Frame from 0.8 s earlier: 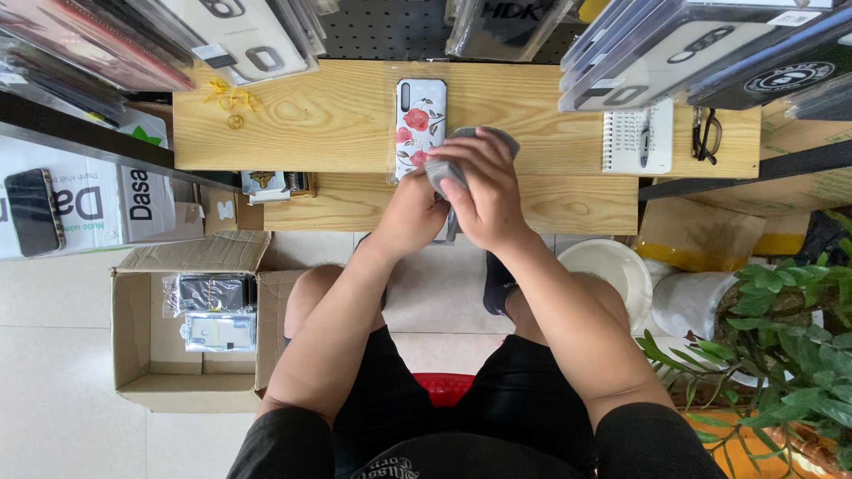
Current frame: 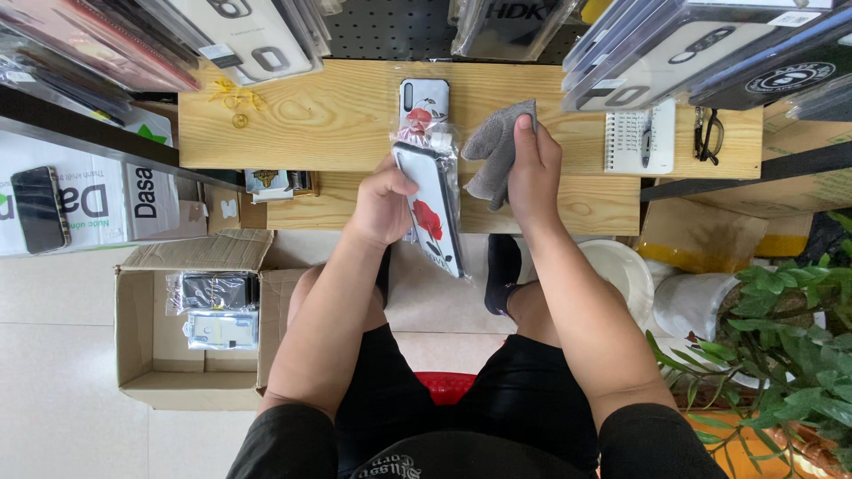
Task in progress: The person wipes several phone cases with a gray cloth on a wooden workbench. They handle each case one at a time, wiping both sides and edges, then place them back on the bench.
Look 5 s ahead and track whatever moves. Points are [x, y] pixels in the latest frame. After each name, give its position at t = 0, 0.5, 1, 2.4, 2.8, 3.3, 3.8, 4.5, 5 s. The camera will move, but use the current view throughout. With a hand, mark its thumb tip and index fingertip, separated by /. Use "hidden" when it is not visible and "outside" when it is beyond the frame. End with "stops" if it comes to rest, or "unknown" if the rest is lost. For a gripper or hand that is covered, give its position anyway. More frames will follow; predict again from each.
gray cloth: [495, 150] [504, 150] [501, 149] [503, 150] [505, 150] [507, 149] [505, 148] [473, 160] [479, 166]
red rose LOVE phone case: [429, 210] [433, 186] [438, 178] [416, 138] [424, 132] [433, 134] [429, 127] [434, 116] [434, 116]
left hand: [414, 191]/[435, 150] [428, 166]/[424, 148] [423, 146]/[410, 146] [399, 114]/[387, 109] [403, 121]/[391, 99] [437, 192]/[426, 129] [416, 185]/[425, 130] [436, 137]/[433, 133] [436, 165]/[439, 127]
right hand: [526, 121]/[507, 140] [528, 122]/[511, 146] [533, 118]/[518, 143] [532, 116]/[517, 143] [531, 115]/[516, 145] [533, 112]/[518, 143] [533, 114]/[518, 142] [508, 118]/[493, 132] [518, 112]/[501, 128]

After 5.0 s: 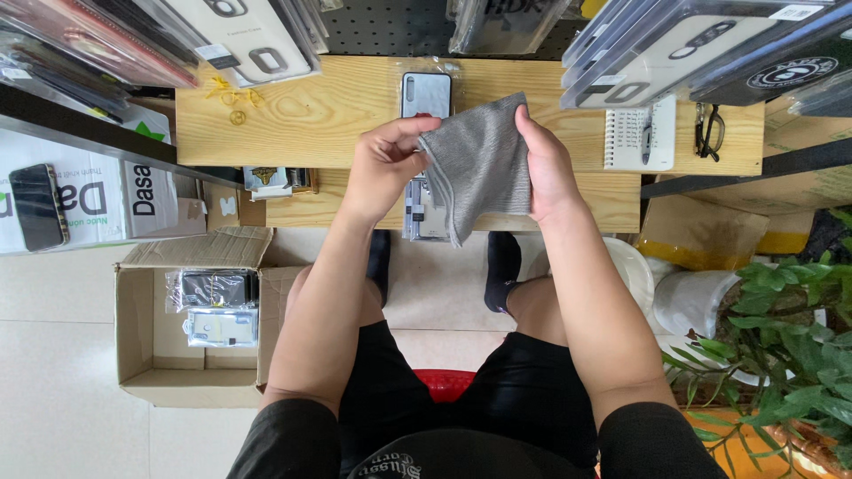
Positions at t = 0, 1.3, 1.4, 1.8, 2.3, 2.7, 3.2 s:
gray cloth: [477, 162] [460, 155] [463, 155] [462, 153] [464, 151] [481, 136] [500, 138]
left hand: [433, 162]/[436, 123] [399, 124]/[407, 129] [402, 120]/[410, 134] [393, 112]/[431, 142] [431, 116]/[437, 114] [416, 154]/[427, 171] [462, 228]/[422, 196]
right hand: [516, 108]/[499, 124] [497, 127]/[495, 144] [495, 124]/[493, 141] [494, 130]/[502, 150] [517, 125]/[475, 121] [520, 106]/[497, 121] [535, 111]/[521, 128]

